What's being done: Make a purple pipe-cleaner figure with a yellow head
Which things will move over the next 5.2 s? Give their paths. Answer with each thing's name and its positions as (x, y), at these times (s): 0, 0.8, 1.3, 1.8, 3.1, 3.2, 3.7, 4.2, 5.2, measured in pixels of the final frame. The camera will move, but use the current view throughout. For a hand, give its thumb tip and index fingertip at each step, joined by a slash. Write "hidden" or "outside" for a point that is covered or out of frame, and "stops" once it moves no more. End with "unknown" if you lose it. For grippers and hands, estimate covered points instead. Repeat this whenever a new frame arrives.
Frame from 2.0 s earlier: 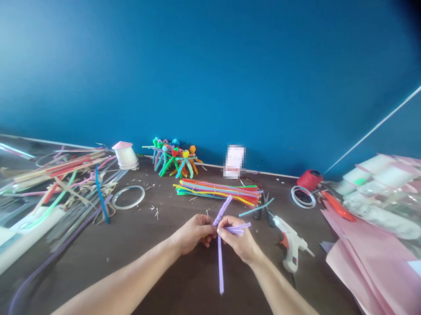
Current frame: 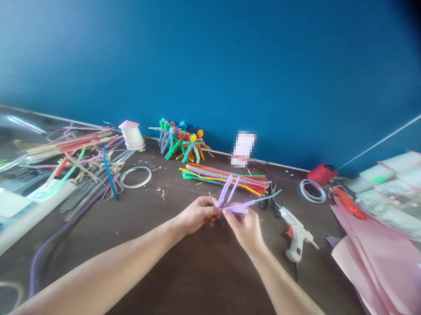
purple pipe-cleaner figure with yellow head: (224, 205) (226, 205) (225, 205) (225, 208) (223, 208) (223, 209) (217, 196) (224, 206) (223, 208)
left hand: (224, 209)/(219, 210) (224, 211)/(220, 211) (224, 210)/(220, 212) (225, 211)/(221, 213) (225, 209)/(219, 213) (224, 211)/(218, 213) (219, 201)/(215, 200) (223, 212)/(219, 211) (224, 209)/(220, 211)

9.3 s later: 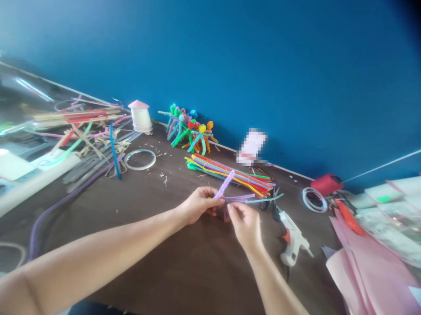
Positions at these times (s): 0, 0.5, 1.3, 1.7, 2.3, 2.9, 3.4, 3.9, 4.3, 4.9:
left hand: (227, 201)/(222, 200) (228, 207)/(222, 206) (228, 203)/(221, 204) (230, 207)/(225, 208) (227, 205)/(221, 205) (224, 197)/(223, 197) (227, 205)/(222, 207) (225, 194)/(223, 208) stops
right hand: (228, 205)/(224, 207) (230, 205)/(227, 207) (232, 203)/(230, 198) (232, 201)/(228, 209) (229, 210)/(228, 212) (228, 208)/(225, 203) (231, 204)/(227, 206) (232, 203)/(228, 202) (230, 204)/(226, 202) (231, 209)/(226, 209)

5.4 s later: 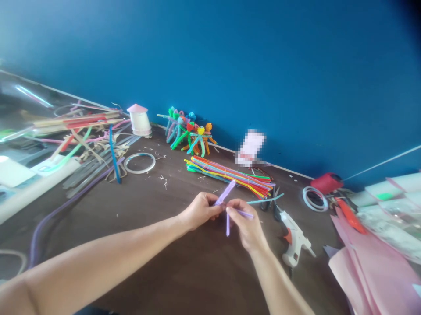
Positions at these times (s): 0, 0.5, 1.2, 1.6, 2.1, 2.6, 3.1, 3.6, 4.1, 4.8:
left hand: (229, 207)/(225, 213) (226, 202)/(225, 206) (228, 206)/(227, 207) (229, 205)/(226, 207) (227, 205)/(225, 211) (226, 204)/(222, 209) (228, 209)/(227, 210) (227, 206)/(224, 210) (224, 209)/(228, 201) (225, 200)/(220, 206)
right hand: (229, 207)/(229, 209) (227, 206)/(228, 210) (230, 205)/(230, 207) (229, 206)/(229, 213) (230, 208)/(229, 209) (232, 205)/(231, 201) (236, 201)/(232, 214) (229, 209)/(230, 211) (232, 207)/(233, 209) (234, 203)/(233, 204)

